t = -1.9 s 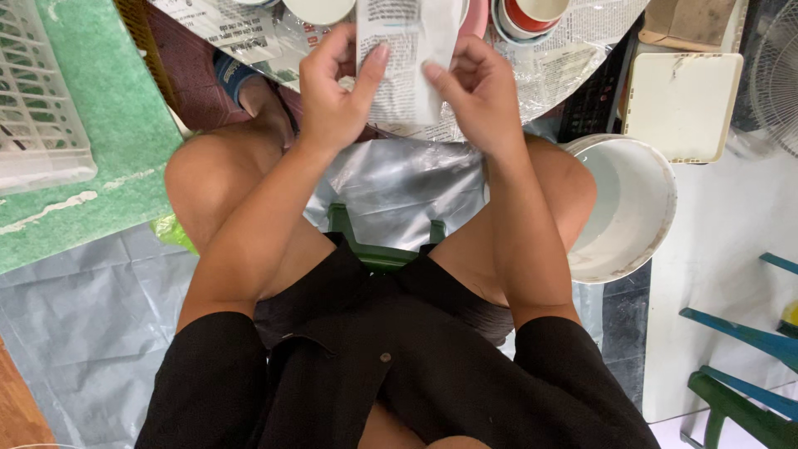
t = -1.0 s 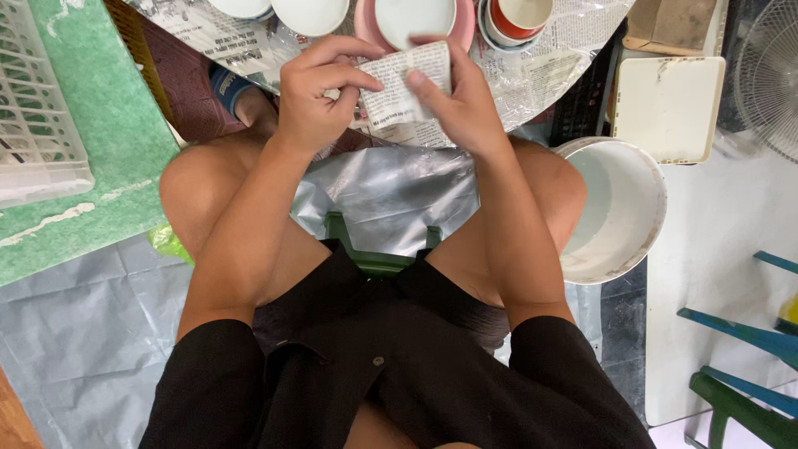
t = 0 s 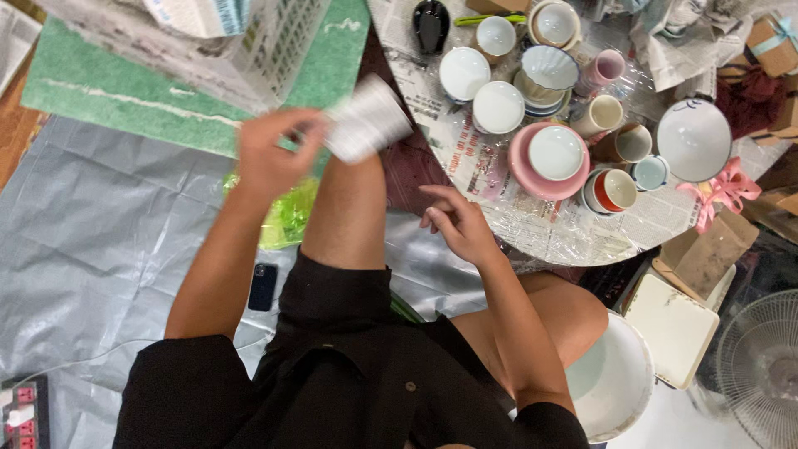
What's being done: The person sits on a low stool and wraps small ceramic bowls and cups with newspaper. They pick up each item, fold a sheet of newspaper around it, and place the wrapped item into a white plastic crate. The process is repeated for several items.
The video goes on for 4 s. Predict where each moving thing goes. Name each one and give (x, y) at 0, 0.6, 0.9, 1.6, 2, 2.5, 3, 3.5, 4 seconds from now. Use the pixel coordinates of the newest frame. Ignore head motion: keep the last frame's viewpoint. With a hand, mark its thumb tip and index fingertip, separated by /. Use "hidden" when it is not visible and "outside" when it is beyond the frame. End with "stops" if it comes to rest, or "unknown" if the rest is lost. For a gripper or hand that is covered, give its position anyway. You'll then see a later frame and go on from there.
small folded black-and-white newspaper sheet: (365, 120) outside outside outside outside hidden hidden hidden hidden
left hand: (322, 129)/(318, 118) (208, 24)/(215, 3) (251, 0)/(228, 34) (286, 49)/(247, 29) (485, 157)/(486, 135) (608, 146)/(635, 119) (601, 155)/(628, 144) (598, 156)/(627, 143) (596, 146)/(617, 131)
right hand: (433, 214)/(425, 193) (329, 242)/(315, 218) (309, 241)/(296, 221) (345, 219)/(339, 196) (465, 203)/(470, 179) (615, 136)/(630, 110) (660, 5)/outside outside outside

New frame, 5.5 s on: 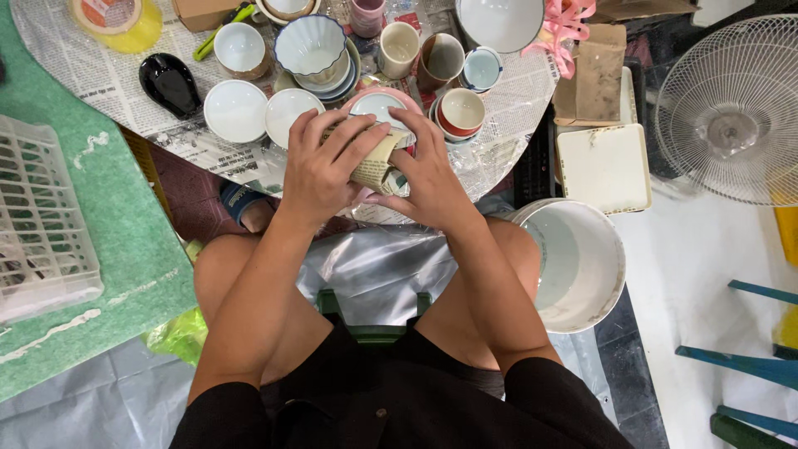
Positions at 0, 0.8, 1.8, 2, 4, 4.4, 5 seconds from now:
newspaper sheet with green and yellow panels: (374, 157) (354, 131) (378, 136) (393, 160) (380, 144) (375, 148) (410, 184)
pale grey-green ceramic cup: hidden hidden hidden hidden (421, 4) (426, 9) (439, 20)
left hand: (376, 183)/(380, 129) (364, 166)/(327, 94) (339, 143)/(361, 123) (368, 163)/(390, 130) (338, 134)/(357, 124) (315, 129)/(345, 122) (373, 173)/(360, 141)
right hand: (367, 202)/(387, 158) (411, 177)/(416, 149) (458, 148)/(494, 120) (424, 175)/(429, 144) (427, 21)/(436, 11) (397, 15)/(398, 8) (446, 145)/(447, 134)

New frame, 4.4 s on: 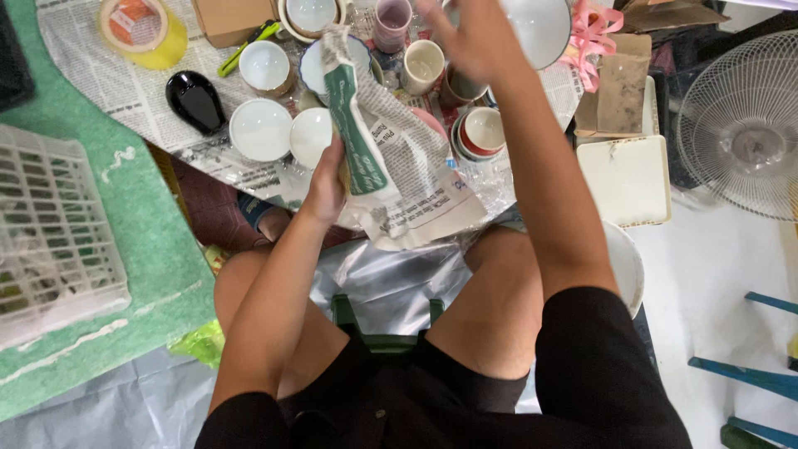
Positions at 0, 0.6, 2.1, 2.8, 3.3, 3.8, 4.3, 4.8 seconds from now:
newspaper sheet with green and yellow panels: (393, 156) (431, 198) (402, 227) (390, 213) (398, 193) (432, 199) (411, 192) (412, 211)
pale grey-green ceramic cup: (448, 11) (465, 32) hidden hidden hidden hidden hidden hidden
left hand: (333, 138)/(363, 130) (394, 188)/(381, 156) (347, 145)/(346, 141) (326, 146)/(323, 140) (338, 150)/(326, 146) (387, 172)/(378, 164) (363, 156)/(362, 155) (350, 174)/(361, 180)
right hand: (421, 26)/(421, 17) (468, 158)/(468, 146) (463, 156)/(474, 121) (450, 155)/(453, 137) (472, 157)/(476, 141) (520, 126)/(531, 108) (456, 152)/(465, 144) (469, 173)/(463, 176)

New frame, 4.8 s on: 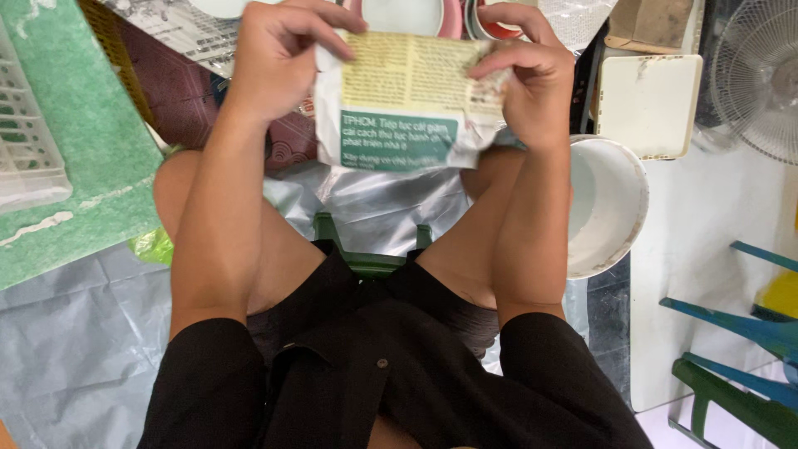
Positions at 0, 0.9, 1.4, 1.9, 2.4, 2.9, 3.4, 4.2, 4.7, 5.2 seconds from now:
newspaper sheet with green and yellow panels: (405, 102) (382, 72) (377, 104) (368, 75) (373, 63) (359, 80) (371, 77) (359, 109) (370, 117) (421, 85)
left hand: (335, 45)/(347, 51) (314, 13)/(315, 8) (353, 46)/(355, 39) (322, 5)/(323, 8) (324, 1)/(320, 5) (325, 5)/(320, 3) (342, 15)/(334, 14) (360, 45)/(352, 37) (392, 77)/(387, 61) (379, 70)/(364, 58)
right hand: (479, 62)/(472, 64) (448, 51)/(481, 10) (421, 72)/(443, 34) (442, 56)/(451, 46) (435, 58)/(444, 31) (433, 66)/(448, 64) (435, 56)/(436, 45) (414, 67)/(429, 16) (403, 64)/(405, 53) (502, 18)/(501, 19)

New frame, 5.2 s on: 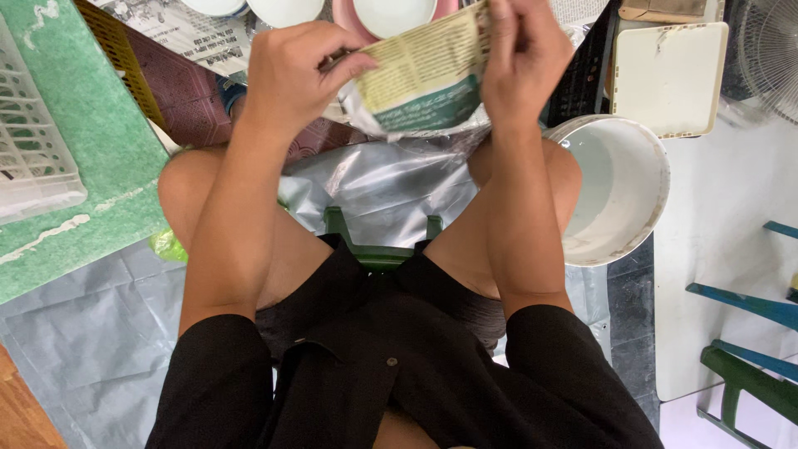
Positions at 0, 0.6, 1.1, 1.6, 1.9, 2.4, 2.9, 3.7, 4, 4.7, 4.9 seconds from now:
newspaper sheet with green and yellow panels: (418, 75) (449, 55) (437, 88) (421, 140) (402, 80) (395, 55) (392, 67) (389, 78) (396, 75) (423, 81) (416, 76)
left hand: (373, 62)/(357, 50) (312, 22)/(310, 16) (394, 69)/(371, 74) (416, 117)/(409, 105) (379, 66)/(378, 59) (367, 38)/(365, 30) (339, 44)/(349, 35) (368, 65)/(368, 53) (380, 72)/(376, 55) (372, 71)/(345, 59) (367, 72)/(334, 63)
right hand: outside/(500, 0) outside (515, 11)/(516, 3) (441, 52)/(445, 35) (453, 55)/(463, 23) (423, 42)/(424, 25) (444, 35)/outside (416, 62)/outside (420, 65)/outside (469, 45)/(474, 42) (469, 43)/(475, 43)

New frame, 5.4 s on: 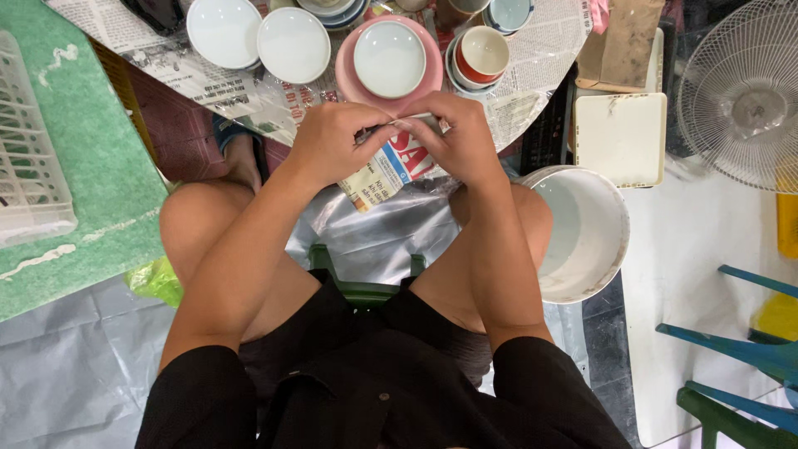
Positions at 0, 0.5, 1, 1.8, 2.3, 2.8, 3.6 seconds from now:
newspaper sheet with green and yellow panels: (389, 165) (420, 137) (402, 110) (390, 120) stops
left hand: (394, 132)/(391, 119) (353, 108)/(352, 100) (380, 117)/(374, 117) (346, 111)/(370, 115) (364, 100)/(365, 80) (358, 103)/(361, 84) (361, 101)/(371, 80)
right hand: (405, 122)/(410, 106) (464, 89)/(467, 89) (406, 120)/(429, 66) (441, 90)/(431, 69) (399, 111)/(401, 86) (395, 110)/(398, 88) (403, 94)/(400, 86)

